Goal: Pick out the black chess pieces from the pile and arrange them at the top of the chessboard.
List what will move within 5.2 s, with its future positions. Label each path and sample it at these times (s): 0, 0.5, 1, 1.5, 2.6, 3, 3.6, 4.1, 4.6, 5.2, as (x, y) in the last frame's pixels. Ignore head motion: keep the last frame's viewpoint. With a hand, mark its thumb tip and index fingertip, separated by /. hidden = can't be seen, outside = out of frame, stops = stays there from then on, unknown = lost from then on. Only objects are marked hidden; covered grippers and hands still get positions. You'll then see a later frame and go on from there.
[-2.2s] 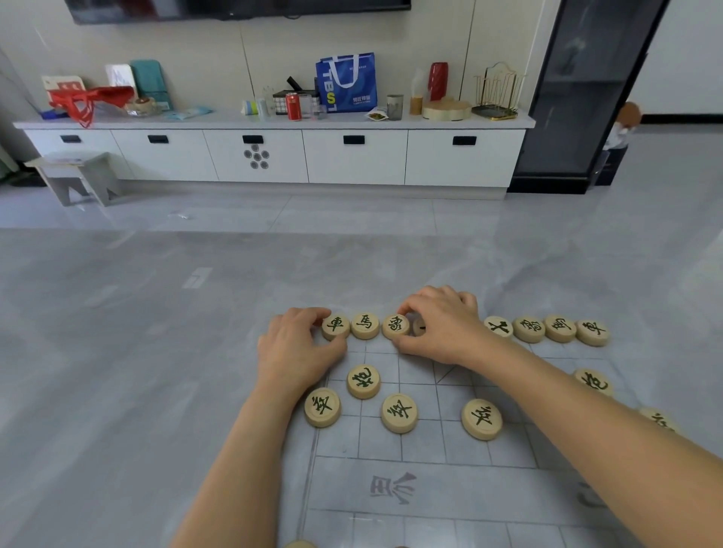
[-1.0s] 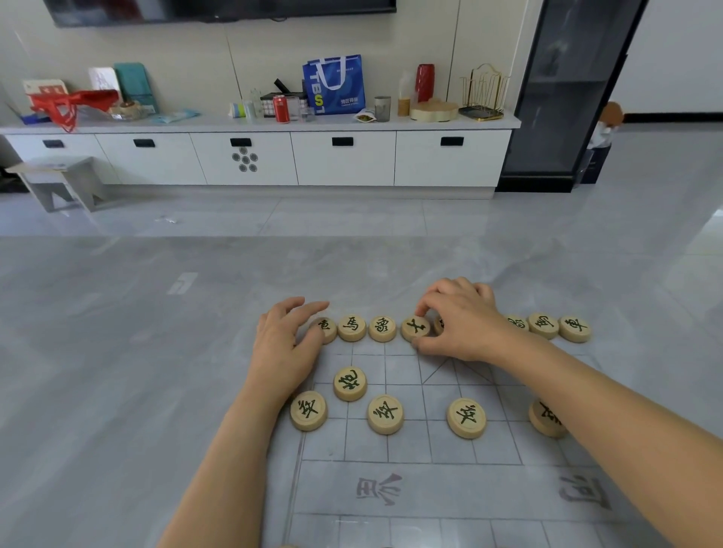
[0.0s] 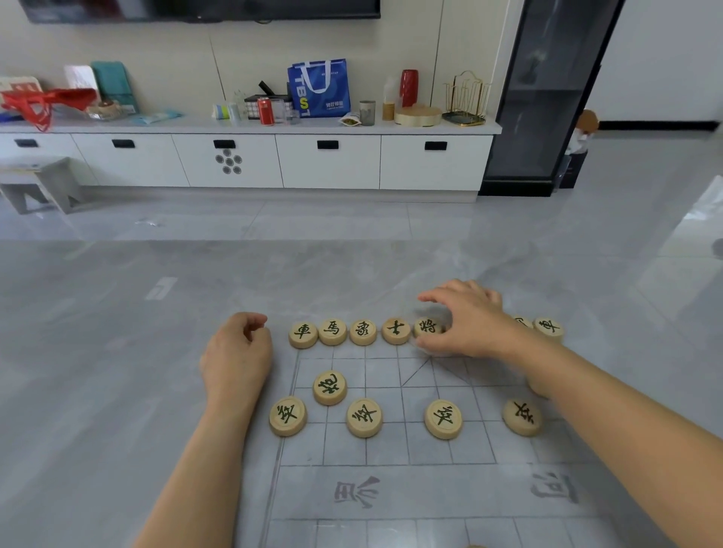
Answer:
right hand: (411, 337)/(413, 291) (422, 334)/(415, 311) (461, 345)/(460, 301) (457, 341)/(449, 312) (487, 337)/(478, 301) (486, 337)/(473, 307) (506, 341)/(510, 297) (514, 337)/(503, 310) (509, 336)/(513, 316) (547, 344)/(537, 315)

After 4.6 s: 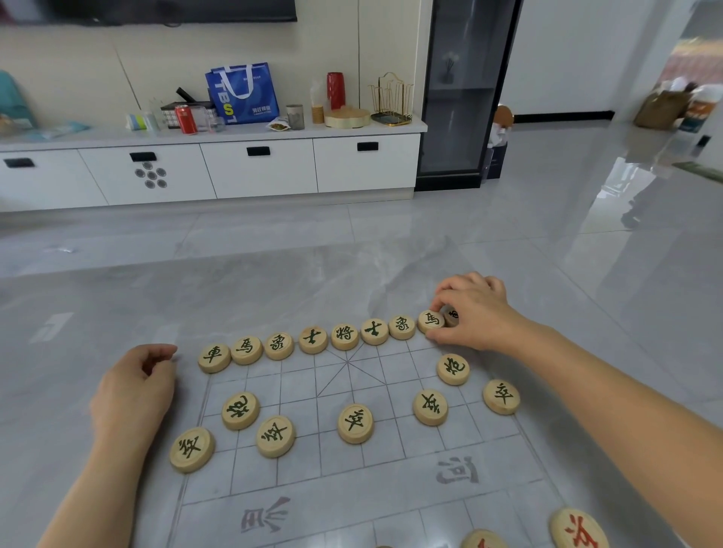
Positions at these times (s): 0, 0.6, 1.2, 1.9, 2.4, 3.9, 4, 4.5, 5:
left hand: (163, 367)/(177, 347) (161, 368)/(175, 348) (162, 368)/(176, 349) (161, 369)/(177, 352) (93, 482)/(71, 464) (89, 479)/(82, 460) stops
right hand: (424, 329)/(428, 309) (460, 332)/(451, 305) (452, 330)/(457, 313) (449, 327)/(454, 301) (446, 386)/(433, 345) (428, 431)/(428, 386) (427, 422)/(430, 390) (433, 426)/(434, 387) (429, 425)/(442, 394)

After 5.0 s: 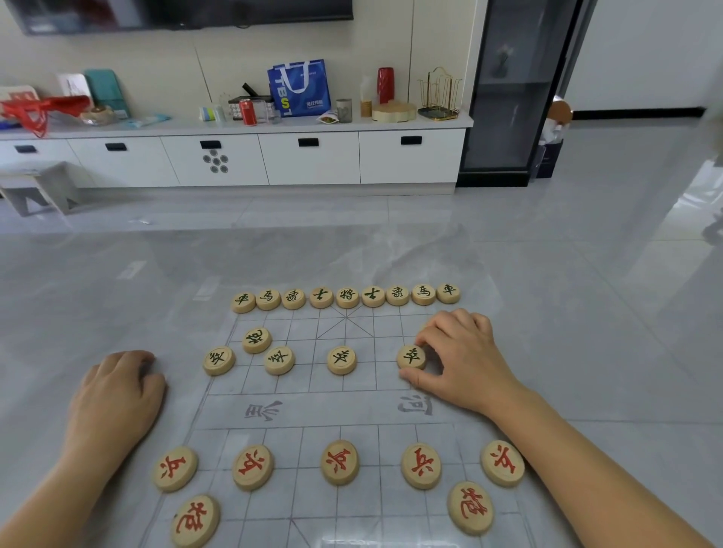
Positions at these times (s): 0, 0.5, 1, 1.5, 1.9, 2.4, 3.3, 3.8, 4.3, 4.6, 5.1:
right hand: (401, 369)/(420, 351) (403, 368)/(410, 351) (459, 334)/(449, 314) (455, 361)/(466, 337) (459, 363)/(462, 339) (462, 366)/(462, 340) (342, 368)/(361, 332) (334, 366)/(340, 338) (324, 365)/(329, 317) (287, 363)/(272, 337) (272, 366)/(281, 345)

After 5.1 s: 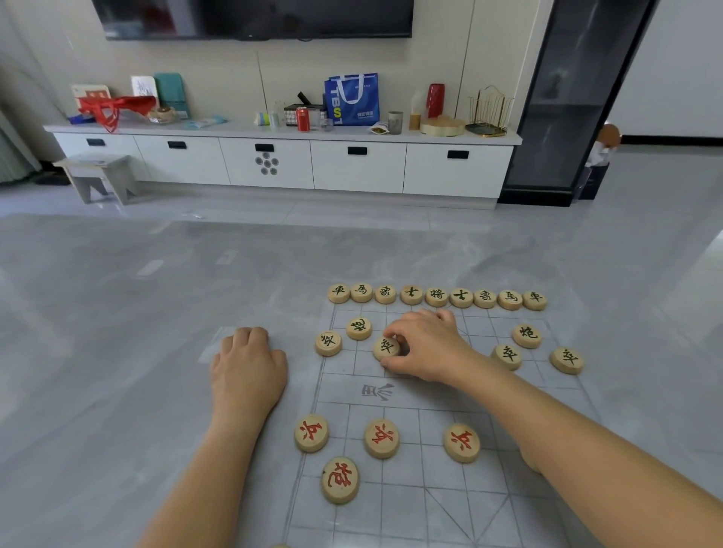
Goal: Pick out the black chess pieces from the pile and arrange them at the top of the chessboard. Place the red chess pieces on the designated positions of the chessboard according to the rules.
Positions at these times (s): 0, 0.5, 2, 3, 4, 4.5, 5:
left hand: (268, 348)/(263, 341) (267, 348)/(263, 342) (268, 350)/(264, 343) (268, 350)/(264, 344) (268, 350)/(264, 346) (306, 437)/(313, 398) (321, 438)/(317, 399)
right hand: (379, 353)/(381, 335) (366, 352)/(368, 313) (322, 347)/(333, 318) (356, 334)/(355, 315) (355, 333)/(371, 324) (383, 447)/(369, 397) (372, 446)/(380, 411)

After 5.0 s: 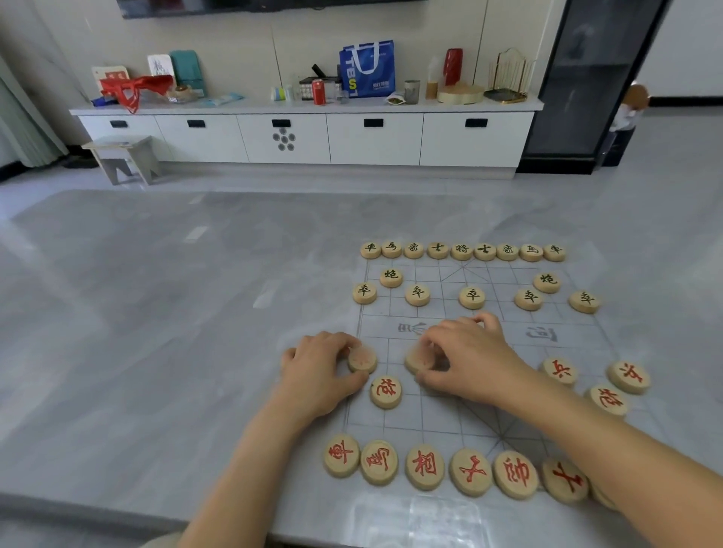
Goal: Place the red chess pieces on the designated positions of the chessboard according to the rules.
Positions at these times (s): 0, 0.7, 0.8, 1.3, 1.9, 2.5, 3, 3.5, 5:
left hand: (366, 363)/(360, 334) (365, 362)/(355, 335) (363, 360)/(354, 335) (361, 360)/(352, 337) (341, 368)/(347, 340) (357, 478)/(341, 416) (353, 482)/(349, 432) (353, 477)/(348, 431) (345, 481)/(339, 437)
right hand: (411, 367)/(416, 343) (412, 365)/(407, 339) (409, 364)/(415, 341) (406, 365)/(419, 347) (363, 396)/(385, 367) (381, 390)/(378, 367) (377, 396)/(377, 368) (381, 395)/(375, 362) (367, 467)/(364, 427)

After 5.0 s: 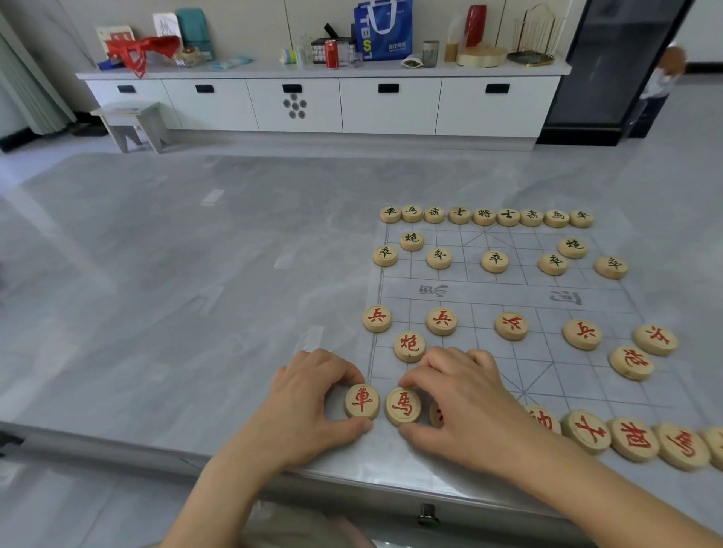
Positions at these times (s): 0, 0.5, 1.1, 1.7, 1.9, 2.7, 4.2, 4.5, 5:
red chariot chess piece: (361, 401) (364, 402) hidden hidden hidden hidden (377, 404) stops
left hand: (371, 426)/(364, 388) (371, 424)/(369, 386) (462, 456)/(439, 382) (468, 437)/(447, 392) (467, 438)/(446, 391) (465, 434)/(451, 388) (573, 452)/(531, 395) (567, 452)/(533, 403) (568, 453)/(536, 402)
right hand: (394, 414)/(388, 379) (391, 419)/(390, 381) (493, 457)/(475, 371) (482, 440)/(489, 399) (496, 437)/(471, 378) (495, 438)/(475, 393) (599, 455)/(557, 389) (591, 452)/(565, 404) (593, 457)/(560, 394)

